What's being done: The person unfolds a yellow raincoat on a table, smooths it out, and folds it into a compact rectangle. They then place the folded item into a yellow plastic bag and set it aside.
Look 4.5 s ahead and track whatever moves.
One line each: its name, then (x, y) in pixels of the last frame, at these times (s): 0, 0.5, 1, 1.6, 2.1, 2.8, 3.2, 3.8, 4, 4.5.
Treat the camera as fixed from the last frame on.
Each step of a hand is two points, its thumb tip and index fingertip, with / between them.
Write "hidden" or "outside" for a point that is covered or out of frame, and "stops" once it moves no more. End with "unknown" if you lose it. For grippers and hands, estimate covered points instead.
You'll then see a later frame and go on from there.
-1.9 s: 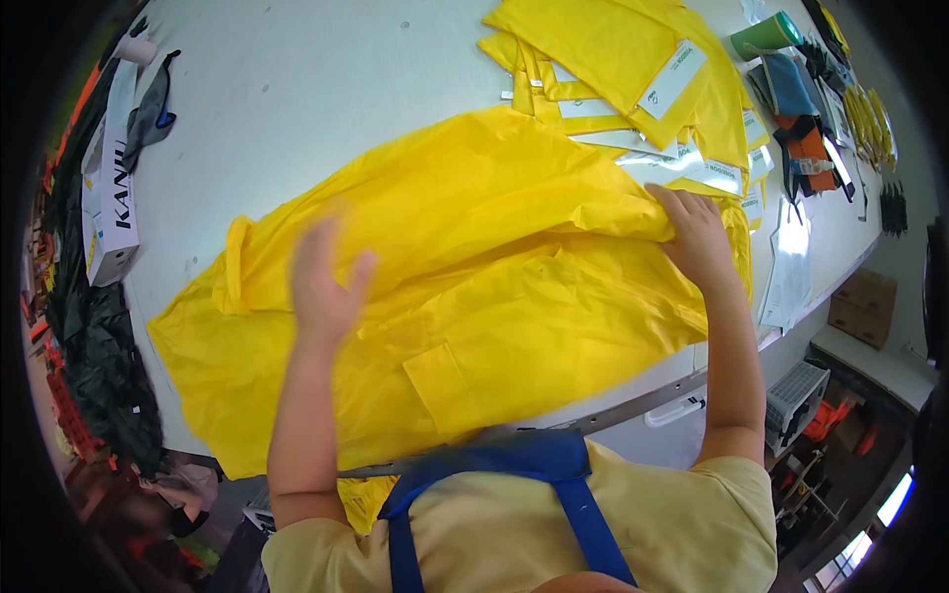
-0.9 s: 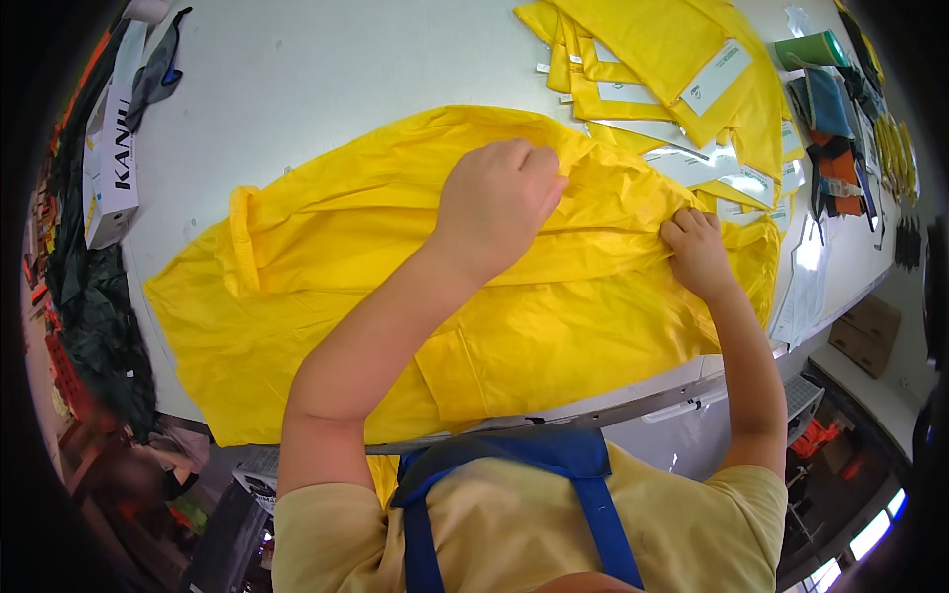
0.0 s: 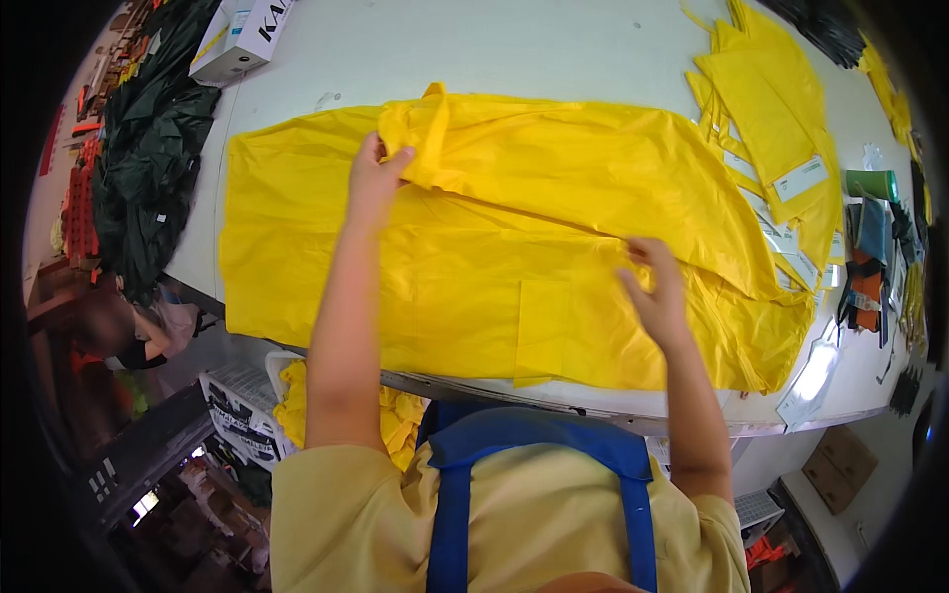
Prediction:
yellow raincoat: (504, 245) (475, 292) (538, 329) (574, 306) (536, 247) (484, 238) (484, 235) (483, 244) (453, 283) (535, 325)
left hand: (414, 143)/(397, 133) (503, 277)/(479, 207) (584, 292)/(593, 316) (573, 341)/(580, 325) (375, 149)/(378, 148) (392, 167)/(383, 169) (382, 105)/(373, 119) (374, 120)/(367, 108) (319, 236)/(316, 240) (433, 357)/(432, 321)
right hand: (626, 271)/(637, 238) (565, 247)/(542, 244) (627, 334)/(593, 312) (671, 311)/(682, 313) (675, 210)/(698, 184) (678, 125)/(686, 135) (674, 121)/(683, 125) (705, 156)/(705, 140) (740, 307)/(740, 297) (689, 368)/(702, 347)

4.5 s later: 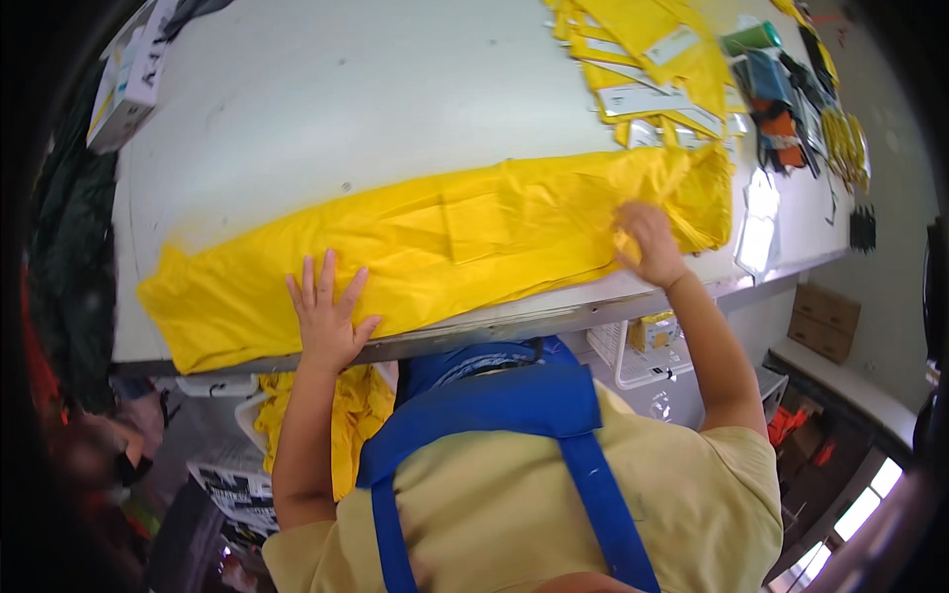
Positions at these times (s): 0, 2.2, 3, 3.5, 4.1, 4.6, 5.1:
yellow raincoat: (460, 245) (325, 274) (292, 292) (326, 264) (363, 263) (505, 249) (629, 198)
left hand: (372, 315)/(358, 276) (180, 310)/(180, 293) (163, 345)/(169, 329) (212, 355)/(218, 354) (213, 358)/(213, 361) unknown
right hand: (630, 242)/(633, 216) (511, 255)/(499, 223) (515, 253)/(502, 223) (465, 293)/(448, 258) (426, 319)/(410, 271) (416, 308)/(409, 279) (465, 343)/(450, 299)

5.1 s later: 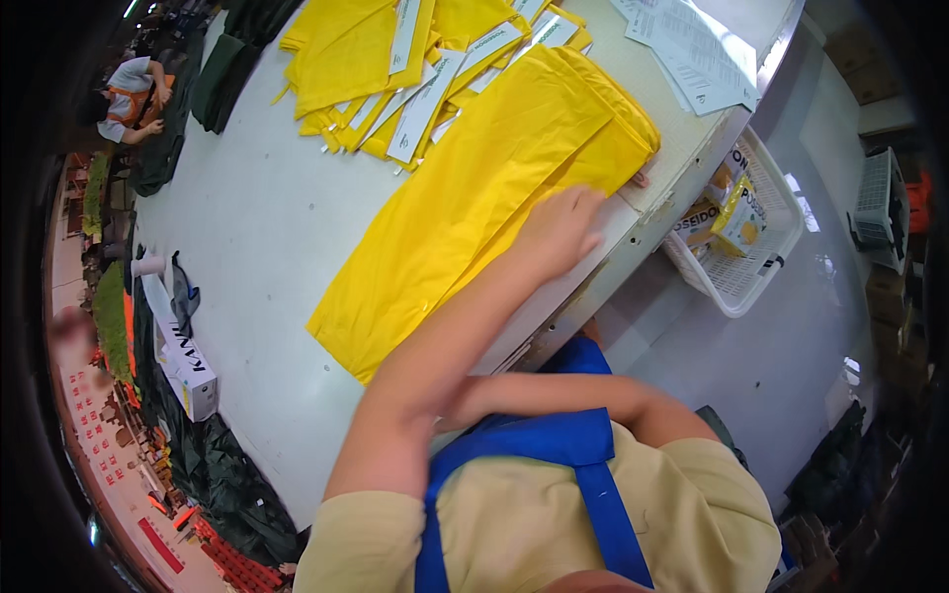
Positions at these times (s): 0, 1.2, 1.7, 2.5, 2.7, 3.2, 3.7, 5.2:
yellow raincoat: (474, 208) (475, 241) (469, 234) (454, 266) (460, 257) (449, 276) (448, 275) (461, 257)
small thread snips: (639, 179) (639, 179) (639, 179) (639, 179) (639, 196) (623, 270) (448, 308) hidden
left hand: (589, 236)/(592, 202) (406, 382)/(373, 374) (488, 347)/(477, 330) (442, 322)/(439, 315) (434, 323)/(432, 321) (428, 319)/(427, 317) (428, 313)/(429, 313) (464, 322)/(468, 319)
right hand: (437, 431)/(416, 403) (614, 92)/(614, 101) (609, 92)/(612, 104) (496, 304)/(487, 295) (628, 199)/(637, 185) (630, 284)/(623, 279) (459, 322)/(455, 298) (504, 298)/(505, 281)

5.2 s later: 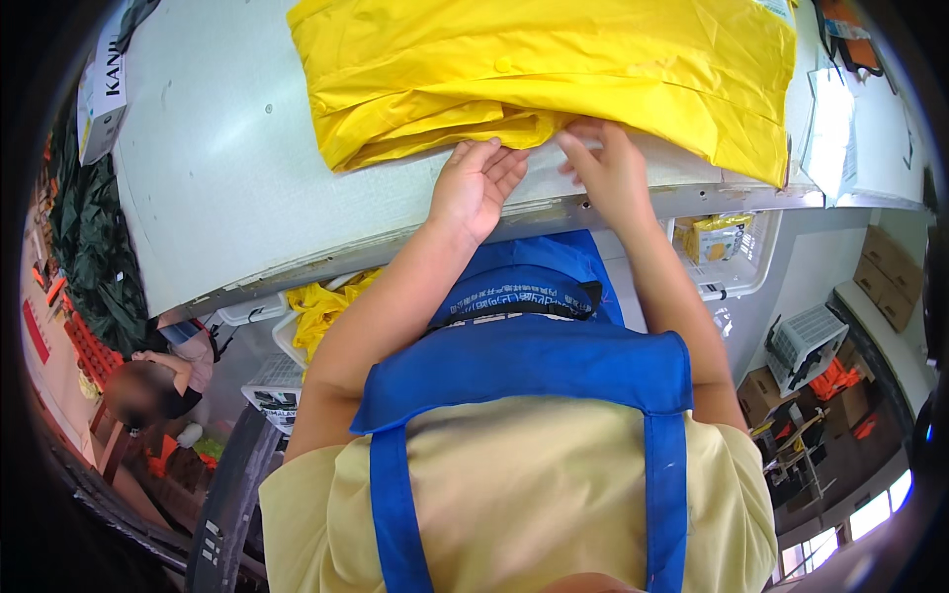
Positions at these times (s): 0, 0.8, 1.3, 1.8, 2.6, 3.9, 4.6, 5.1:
yellow raincoat: (549, 71) (522, 40) (532, 33) (562, 48) (558, 46) (573, 46) (689, 55) (721, 71)
left hand: (494, 138)/(497, 136) (519, 118)/(515, 115) (516, 110)/(525, 95) (506, 157)/(512, 129) (439, 82)/(419, 25) (446, 51)/outside outside (638, 53)/(610, 37)
right hand: (567, 146)/(574, 129) (545, 86)/(503, 47) (565, 116)/(522, 93) (641, 34)/outside (732, 43)/(750, 23) (569, 35)/outside (611, 33)/(616, 3) unknown

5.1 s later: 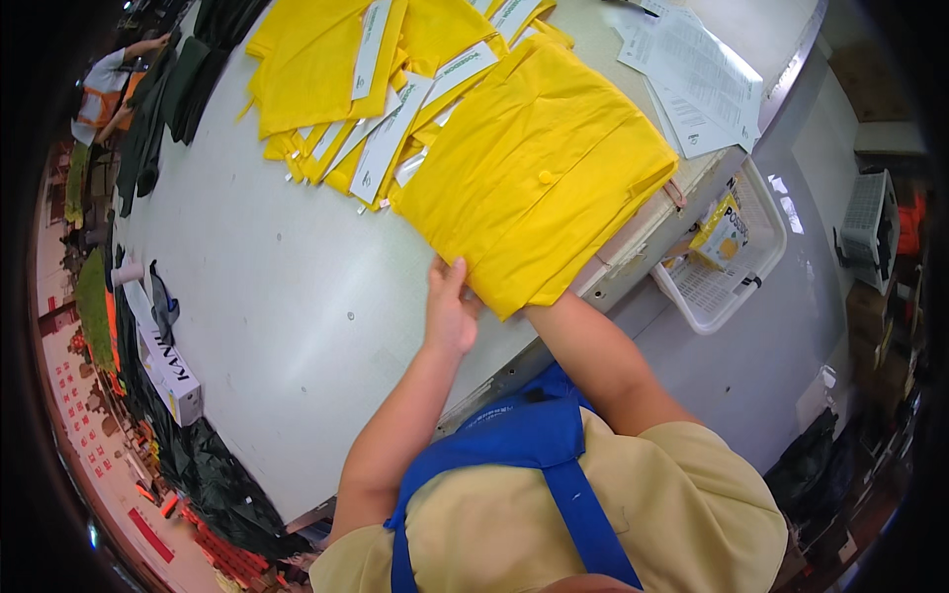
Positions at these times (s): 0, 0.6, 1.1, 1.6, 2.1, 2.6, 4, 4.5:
yellow raincoat: (534, 178) (521, 180) (526, 185) (477, 249) (434, 289) (432, 294) (432, 298) (436, 307)
left hand: (453, 253)/(443, 241) (522, 298)/(466, 252) (495, 304)/(471, 265) (414, 338)/(423, 309) (423, 338)/(421, 310) (364, 341)/(371, 323) (423, 350)/(417, 329) (458, 353)/(452, 331)

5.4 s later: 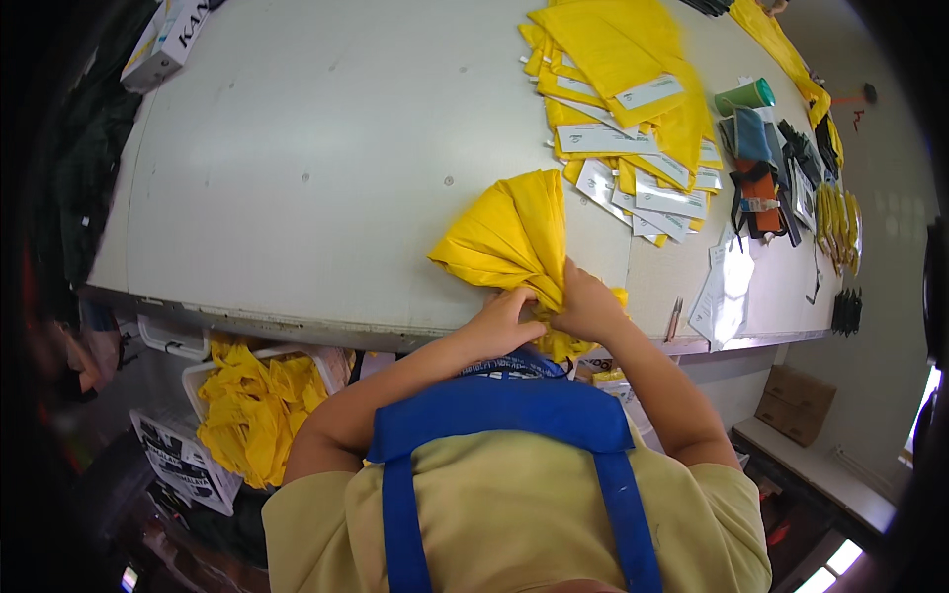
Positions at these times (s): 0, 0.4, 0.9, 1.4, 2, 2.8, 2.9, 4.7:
yellow raincoat: (522, 249) (603, 286) (654, 267) (534, 230) (500, 294) (558, 313) (536, 326) (516, 300)
yellow storage bag: (611, 59) (611, 59) (577, 76) (420, 213) (434, 181) (434, 215) (453, 209) (495, 188)
left hand: (535, 325)/(538, 300) (585, 111)/(579, 103) (535, 115)/(515, 93) (455, 302)/(449, 270) (438, 252)/(459, 228) (552, 233)/(551, 226) (565, 245)/(564, 241) (502, 272)/(507, 246)
right hand: (553, 321)/(568, 264) (611, 344)/(615, 295) (652, 316)/(659, 275) (566, 281)/(574, 233) (576, 313)/(550, 267) (527, 293)/(524, 265) (524, 287)/(524, 269) (492, 245)/(493, 195)

